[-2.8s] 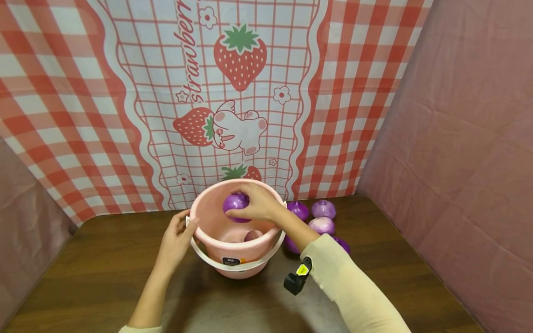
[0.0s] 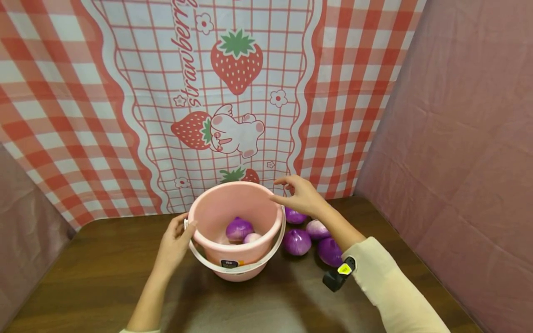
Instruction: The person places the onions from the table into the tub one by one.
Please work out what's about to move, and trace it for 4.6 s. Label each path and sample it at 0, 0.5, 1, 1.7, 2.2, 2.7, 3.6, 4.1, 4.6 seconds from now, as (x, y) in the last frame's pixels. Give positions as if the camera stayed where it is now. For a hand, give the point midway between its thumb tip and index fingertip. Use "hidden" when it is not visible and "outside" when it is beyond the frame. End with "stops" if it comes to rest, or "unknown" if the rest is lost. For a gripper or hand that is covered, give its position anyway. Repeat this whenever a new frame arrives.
right hand: (278, 191) (289, 195) (299, 202) (313, 211) (319, 217) (325, 223) (331, 235) (331, 240) (331, 243)

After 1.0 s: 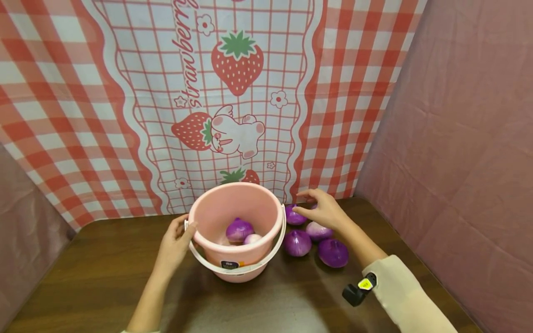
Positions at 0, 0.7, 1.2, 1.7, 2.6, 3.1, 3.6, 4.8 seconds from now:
right hand: (300, 203) (313, 212) (320, 218) (325, 224) (331, 236) (331, 240) (331, 244) (337, 238)

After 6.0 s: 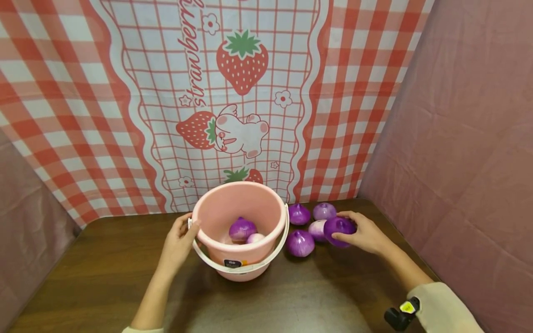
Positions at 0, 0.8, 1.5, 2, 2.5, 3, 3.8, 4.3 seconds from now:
large dark purple onion: (339, 231) (335, 221) (329, 213) (326, 208) (321, 202) (313, 195) (299, 189) (290, 189)
right hand: (340, 225) (335, 215) (329, 206) (327, 203) (321, 197) (312, 191) (299, 185) (291, 184)

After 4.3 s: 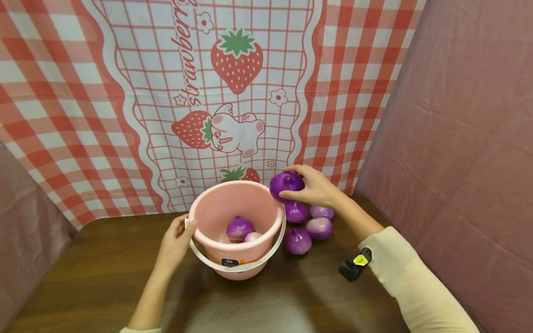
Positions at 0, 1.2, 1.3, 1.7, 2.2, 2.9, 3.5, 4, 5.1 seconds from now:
large dark purple onion: (286, 187) (261, 189) (260, 189) (257, 193) (251, 195) (244, 199) (240, 203) (238, 203) (235, 204)
right hand: (287, 182) (264, 184) (262, 184) (258, 186) (252, 188) (245, 193) (241, 196) (238, 195) (235, 197)

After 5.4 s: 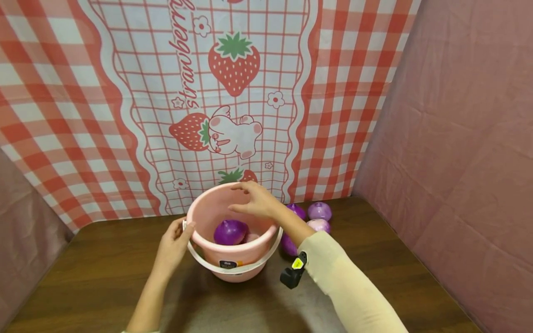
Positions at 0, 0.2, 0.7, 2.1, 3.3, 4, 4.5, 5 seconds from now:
right hand: (236, 198) (239, 197) (246, 190) (292, 189) (312, 203) (320, 212) (324, 218) (325, 221)

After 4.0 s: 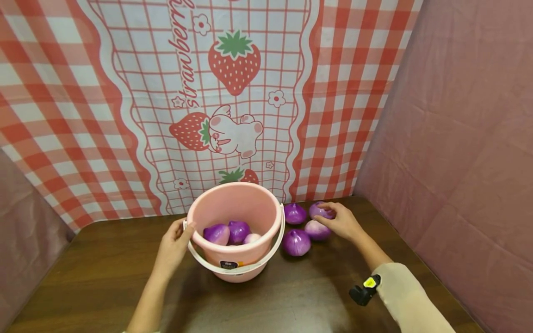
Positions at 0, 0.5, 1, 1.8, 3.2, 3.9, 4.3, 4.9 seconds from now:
pale white-and-purple onion: (317, 229) (317, 229) (317, 229) (318, 229) (323, 223) (326, 216) (324, 209) (319, 201)
right hand: (321, 212) (326, 218) (326, 221) (323, 224) (327, 219) (330, 212) (328, 206) (322, 197)

